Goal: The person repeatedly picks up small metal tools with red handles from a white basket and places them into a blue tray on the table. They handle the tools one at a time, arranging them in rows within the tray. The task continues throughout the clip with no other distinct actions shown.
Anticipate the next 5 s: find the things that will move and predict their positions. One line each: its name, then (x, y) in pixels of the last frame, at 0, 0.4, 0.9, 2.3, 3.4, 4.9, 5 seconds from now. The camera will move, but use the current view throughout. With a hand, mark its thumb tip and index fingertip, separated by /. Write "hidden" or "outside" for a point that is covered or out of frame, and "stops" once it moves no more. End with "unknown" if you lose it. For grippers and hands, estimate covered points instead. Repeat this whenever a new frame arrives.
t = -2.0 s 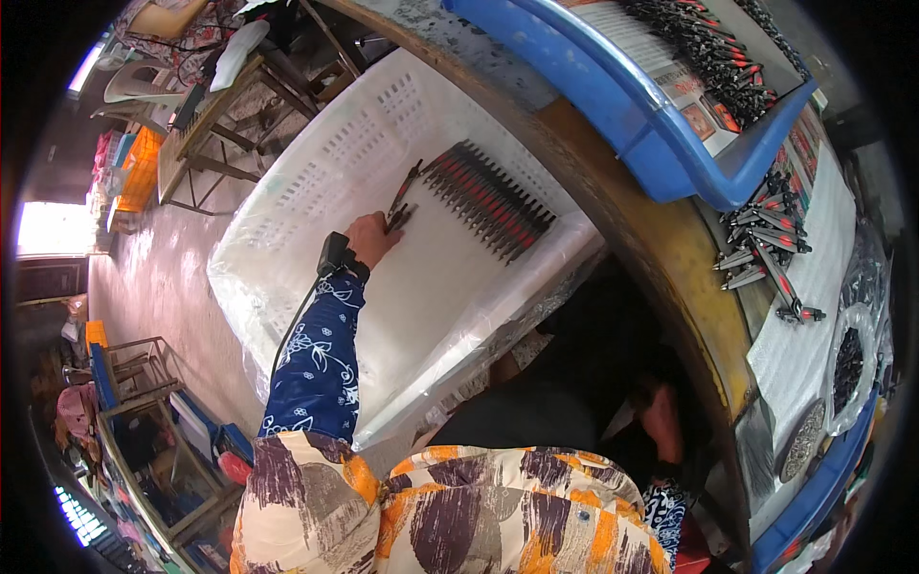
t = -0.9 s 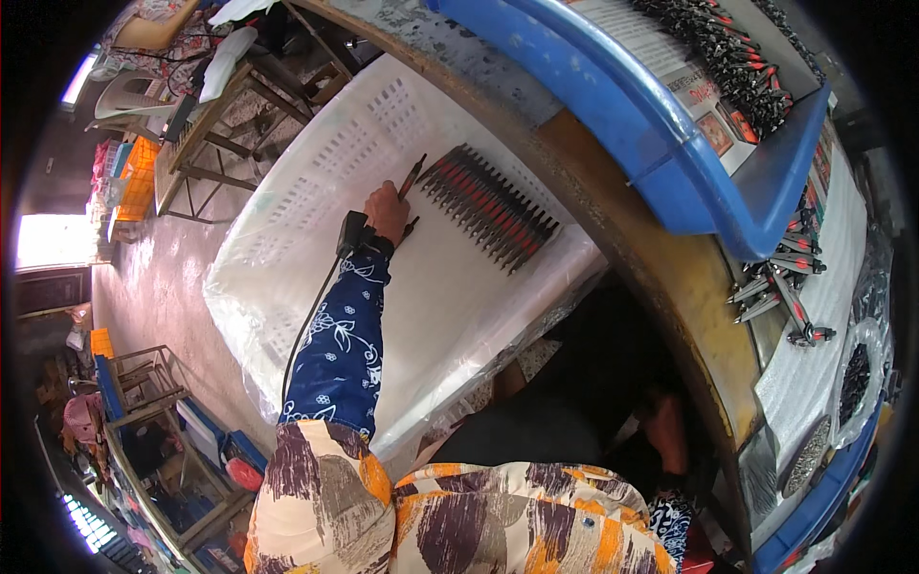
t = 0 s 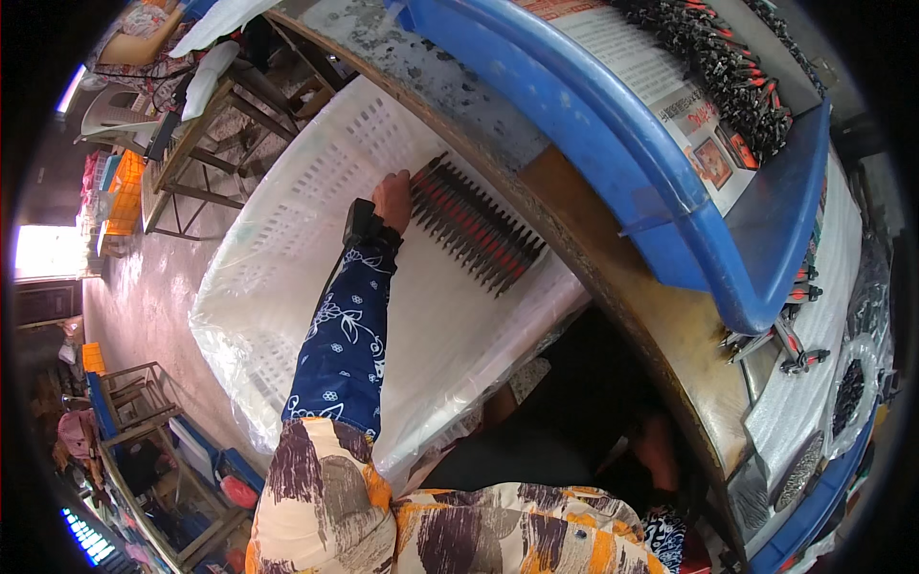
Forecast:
grey pen with red grip: hidden hidden hidden (385, 231) (423, 169) hidden hidden
left hand: (403, 190)/(405, 182) (415, 187)/(420, 178) (417, 191)/(424, 175) (374, 241)/(372, 239) (411, 181)/(417, 171) (453, 206)/(418, 174) (451, 206)/(417, 173)

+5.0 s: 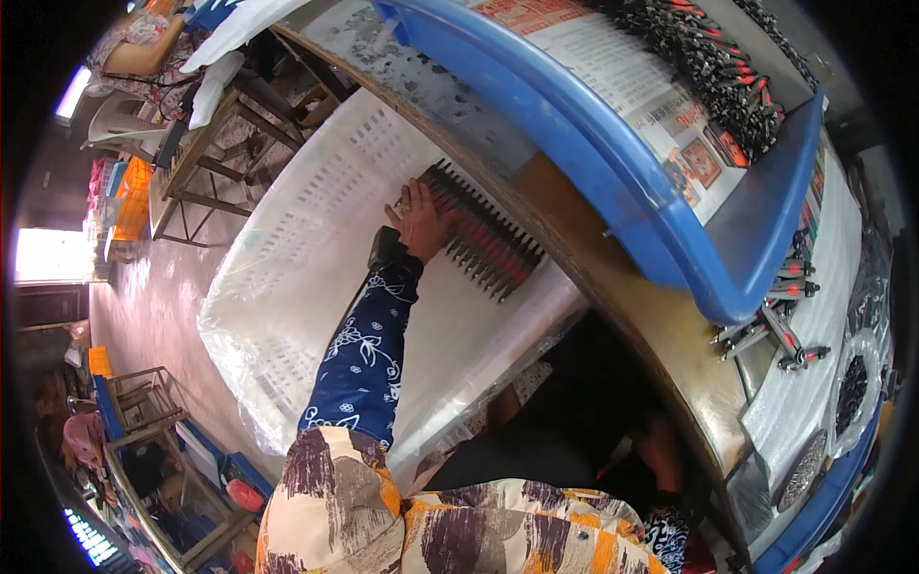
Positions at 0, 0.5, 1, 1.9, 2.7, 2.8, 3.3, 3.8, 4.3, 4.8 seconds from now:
left hand: (454, 213)/(421, 181) (448, 218)/(420, 186) (443, 222)/(418, 189) (446, 219)/(421, 187) (443, 219)/(424, 189) (442, 223)/(424, 192) (450, 221)/(428, 194) (450, 223)/(423, 192) (420, 229)/(400, 208) (411, 229)/(403, 215)

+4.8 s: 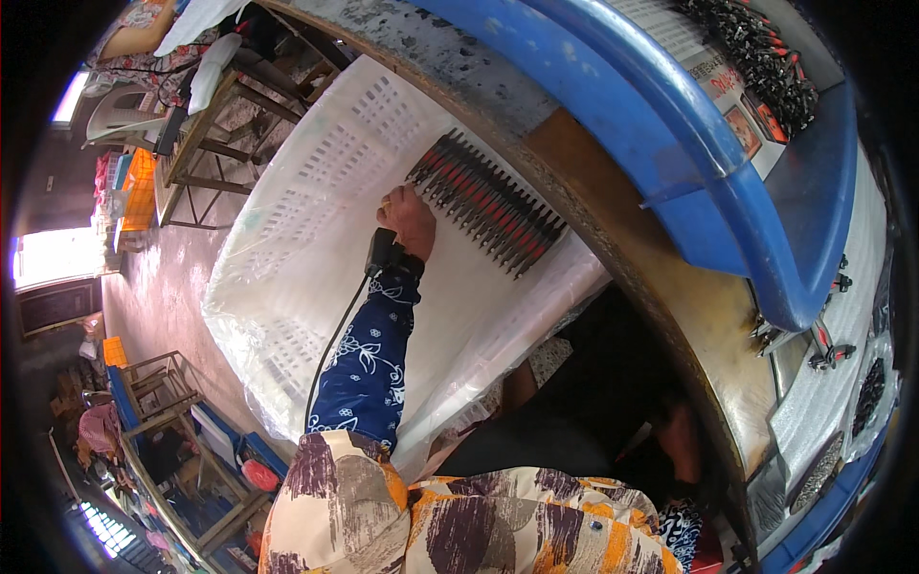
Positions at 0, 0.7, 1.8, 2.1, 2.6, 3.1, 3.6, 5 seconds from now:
left hand: (423, 200)/(415, 186) (418, 199)/(414, 190) (439, 197)/(423, 175) (422, 191)/(421, 178) (414, 181)/(414, 181) (422, 178)/(427, 156) (428, 180)/(432, 154) (408, 207)/(401, 206)

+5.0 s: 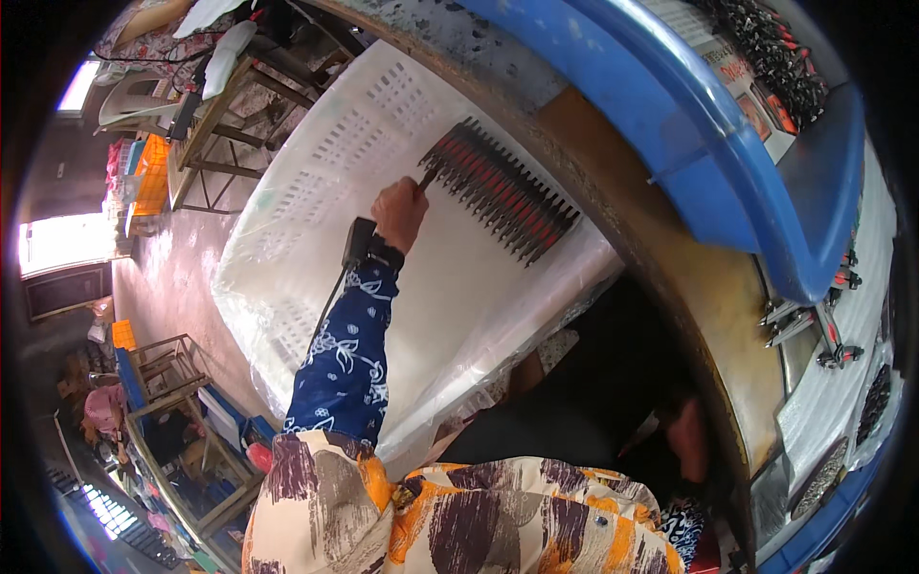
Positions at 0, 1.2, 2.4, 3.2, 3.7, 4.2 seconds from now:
grey pen with red grip: (427, 179) (446, 132) hidden hidden hidden hidden
left hand: (421, 194)/(414, 193) (441, 147)/(442, 137) (468, 171)/(453, 148) (466, 177)/(446, 147) (458, 178)/(434, 145) (458, 182)/(428, 155)
right hand: (667, 415)/(680, 401) (663, 423)/(674, 407) (663, 419)/(678, 400) (663, 419)/(674, 402) (657, 403)/(664, 383) (654, 404)/(660, 390)

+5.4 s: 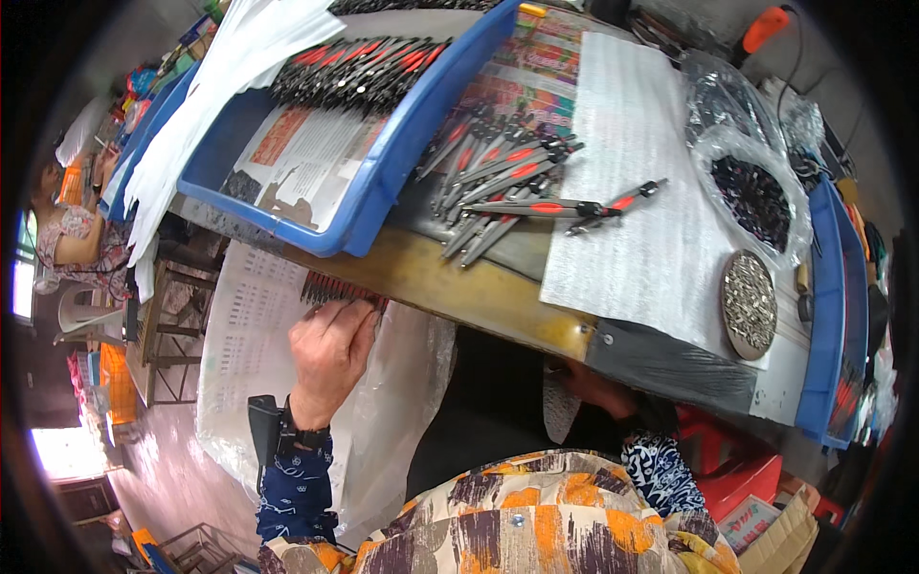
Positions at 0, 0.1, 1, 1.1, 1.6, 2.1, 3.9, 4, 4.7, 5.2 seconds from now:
grey pen with red grip: (538, 208) (538, 208) (565, 196) (583, 178) (578, 175) (549, 119) hidden hidden hidden hidden
grey pen with red grip: (617, 205) (617, 205) (617, 205) (617, 205) (622, 192) (573, 121) hidden hidden hidden hidden
bunch of grey and red pens: (505, 175) (505, 175) (505, 175) (505, 175) (505, 175) (553, 141) (522, 160) (525, 164) (537, 158) (222, 351)
left hand: (364, 313)/(362, 312) (389, 302)/(386, 301) (551, 196)/(553, 198) (568, 187)/(569, 187) (601, 199)/(601, 182) (542, 147)/(536, 130) (470, 171)/(467, 152) (476, 168)/(472, 152) (513, 176)/(493, 102) (252, 321)/(261, 317)
right hand: (554, 376)/(555, 353) (552, 374)/(553, 350) (546, 367)/(543, 346) (545, 371)/(544, 349) (544, 368)/(540, 346) (543, 368)/(542, 347) (524, 350)/(527, 340) (526, 349)/(528, 341) (558, 367)/(556, 350) (565, 363)/(566, 351)

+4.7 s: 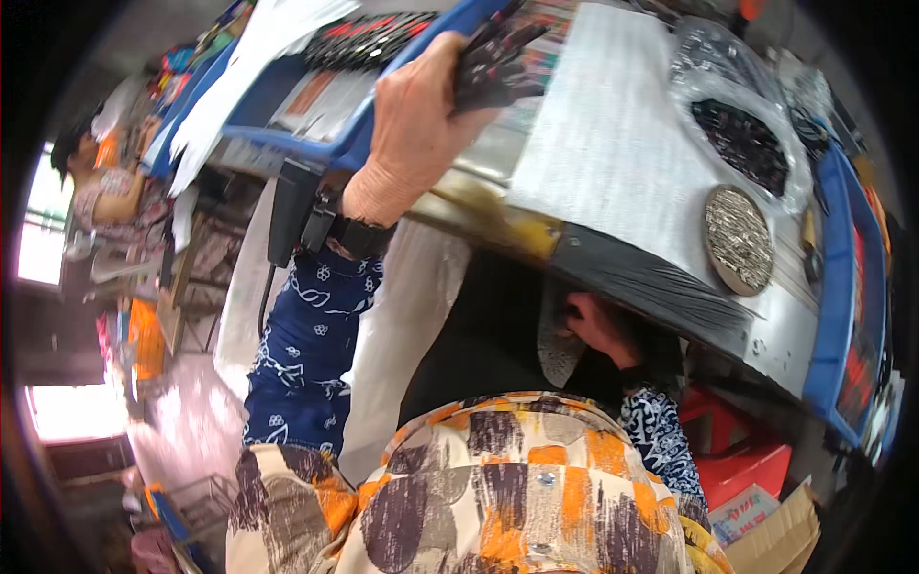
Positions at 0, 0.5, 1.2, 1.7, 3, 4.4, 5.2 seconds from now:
bunch of grey and red pens: (481, 72) (244, 243) (342, 312) stops
grey pen with red grip: hidden hidden hidden hidden hidden (385, 300) (417, 325)
left hand: (489, 106)/(468, 47) (273, 238)/(282, 237) (340, 300)/(344, 300) (354, 307)/(362, 300) (351, 292)/(353, 285) (380, 322)/(372, 317) (414, 340)/(409, 329)
right hand: (564, 321)/(564, 305) (572, 319)/(574, 307) (588, 323)/(588, 310) (609, 329)/(608, 315) (615, 337)/(622, 330) (634, 344)/(634, 326) (652, 343)/(650, 327)

